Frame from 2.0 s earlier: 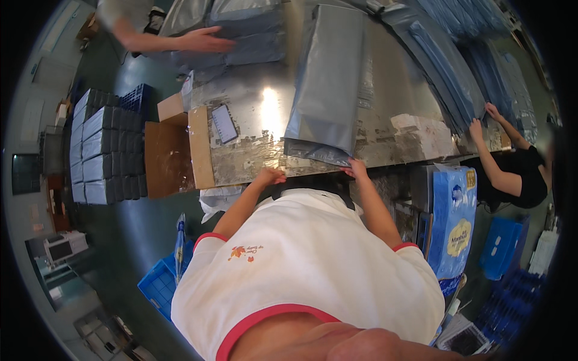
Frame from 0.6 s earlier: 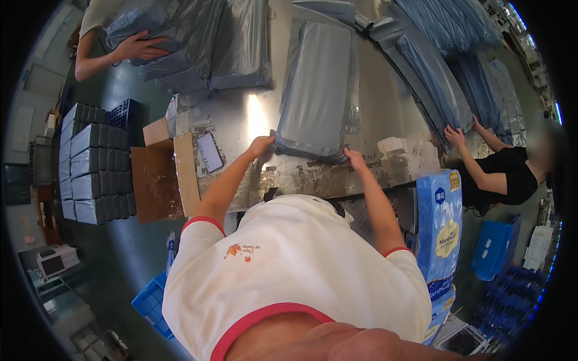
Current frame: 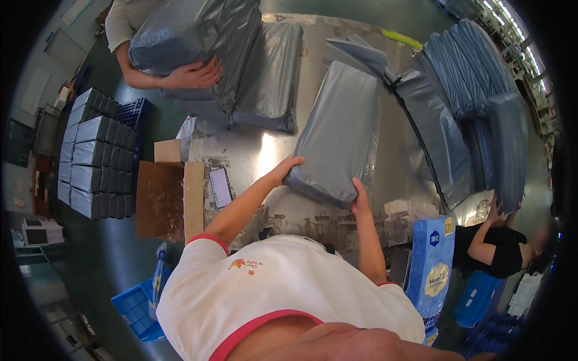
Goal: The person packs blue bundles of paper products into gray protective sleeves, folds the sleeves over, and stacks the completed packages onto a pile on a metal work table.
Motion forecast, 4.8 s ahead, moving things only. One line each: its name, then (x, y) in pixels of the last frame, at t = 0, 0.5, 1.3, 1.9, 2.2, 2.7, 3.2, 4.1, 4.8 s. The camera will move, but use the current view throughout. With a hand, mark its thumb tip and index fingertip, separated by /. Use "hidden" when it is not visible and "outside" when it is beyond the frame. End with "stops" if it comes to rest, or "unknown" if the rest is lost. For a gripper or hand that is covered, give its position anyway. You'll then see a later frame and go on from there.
gray wrapped package: (335, 132) (266, 63) (270, 68) stops
blue Manhua paper pack: (432, 269) (432, 269) (423, 211) (388, 191) (377, 185) (314, 211) (314, 211) (314, 211) hidden
gray plastic sleeve: hidden (346, 117) (346, 117) (346, 117) (346, 117) (346, 117) (348, 101) (329, 186) (345, 147)
left hand: (303, 160)/(307, 156) (225, 109)/(224, 105) (264, 201)/(266, 198) (342, 212)/(344, 210) (330, 238)/(328, 213) (285, 162)/(284, 152) (312, 135)/(314, 131) (281, 231)/(279, 230) (301, 203)/(300, 201)
right hand: (354, 180)/(347, 175) (287, 107)/(293, 106) (448, 261)/(447, 268) (394, 226)/(383, 216) (379, 228)/(371, 221) (354, 229)/(352, 238) (368, 145)/(369, 145) (337, 250)/(340, 247) (327, 225)/(326, 227)

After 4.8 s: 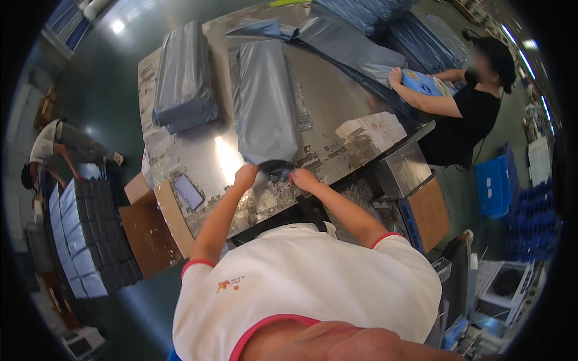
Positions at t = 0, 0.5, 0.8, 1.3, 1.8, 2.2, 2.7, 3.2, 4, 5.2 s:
gray plastic sleeve: (266, 104) (264, 115) (260, 118) (259, 113) (263, 99) (260, 100) (257, 99) (257, 100) (171, 68) (171, 80)
blue Manhua paper pack: hidden hidden hidden hidden hidden (425, 196) (425, 196) (425, 196) (425, 196) (375, 169)
left hand: (257, 170)/(257, 169) (232, 220)/(237, 219) (153, 252)/(140, 256) (242, 179)/(253, 172) (236, 156)/(241, 156) (233, 147)/(239, 146) (232, 153)/(233, 153) (241, 139)/(243, 141) (145, 95)/(153, 95) (243, 198)/(246, 195)
right hand: (292, 176)/(293, 179) (305, 180)/(304, 181) (311, 182)/(309, 180) (305, 173)/(294, 171) (305, 143)/(303, 146) (300, 139)/(300, 137) (301, 138)/(301, 136) (292, 128)/(288, 131) (196, 72)/(203, 71) (344, 148)/(346, 147)

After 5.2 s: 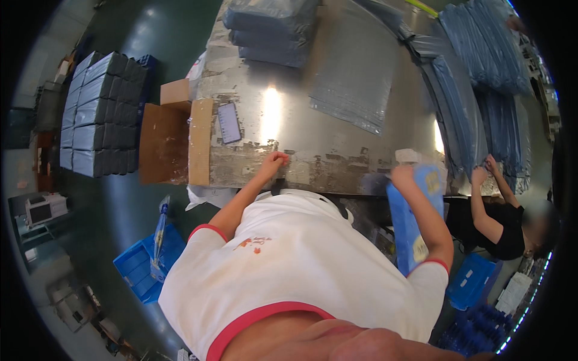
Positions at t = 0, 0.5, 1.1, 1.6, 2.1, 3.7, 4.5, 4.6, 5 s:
blue Manhua paper pack: (416, 221) (373, 136) (334, 151) (326, 151) (326, 151) hidden hidden hidden hidden
gray plastic sleeve: (355, 68) (355, 68) (355, 68) (373, 48) (374, 52) (355, 99) (360, 114) (360, 117) (356, 116)
left hand: (282, 158)/(286, 156) (309, 158)/(312, 155) (286, 176)/(292, 189) (319, 81)/(322, 75) (317, 79)/(315, 76) (283, 145)/(283, 149) (211, 155)/(215, 150) (177, 150)/(180, 147) (146, 162)/(141, 155)
right hand: (396, 173)/(397, 173) (407, 127)/(410, 128) (356, 190)/(344, 194) (374, 97)/(375, 98) (376, 108)/(379, 105) (340, 165)/(333, 169) (333, 172)/(334, 169) (332, 172)/(333, 168) (326, 168)/(326, 165)

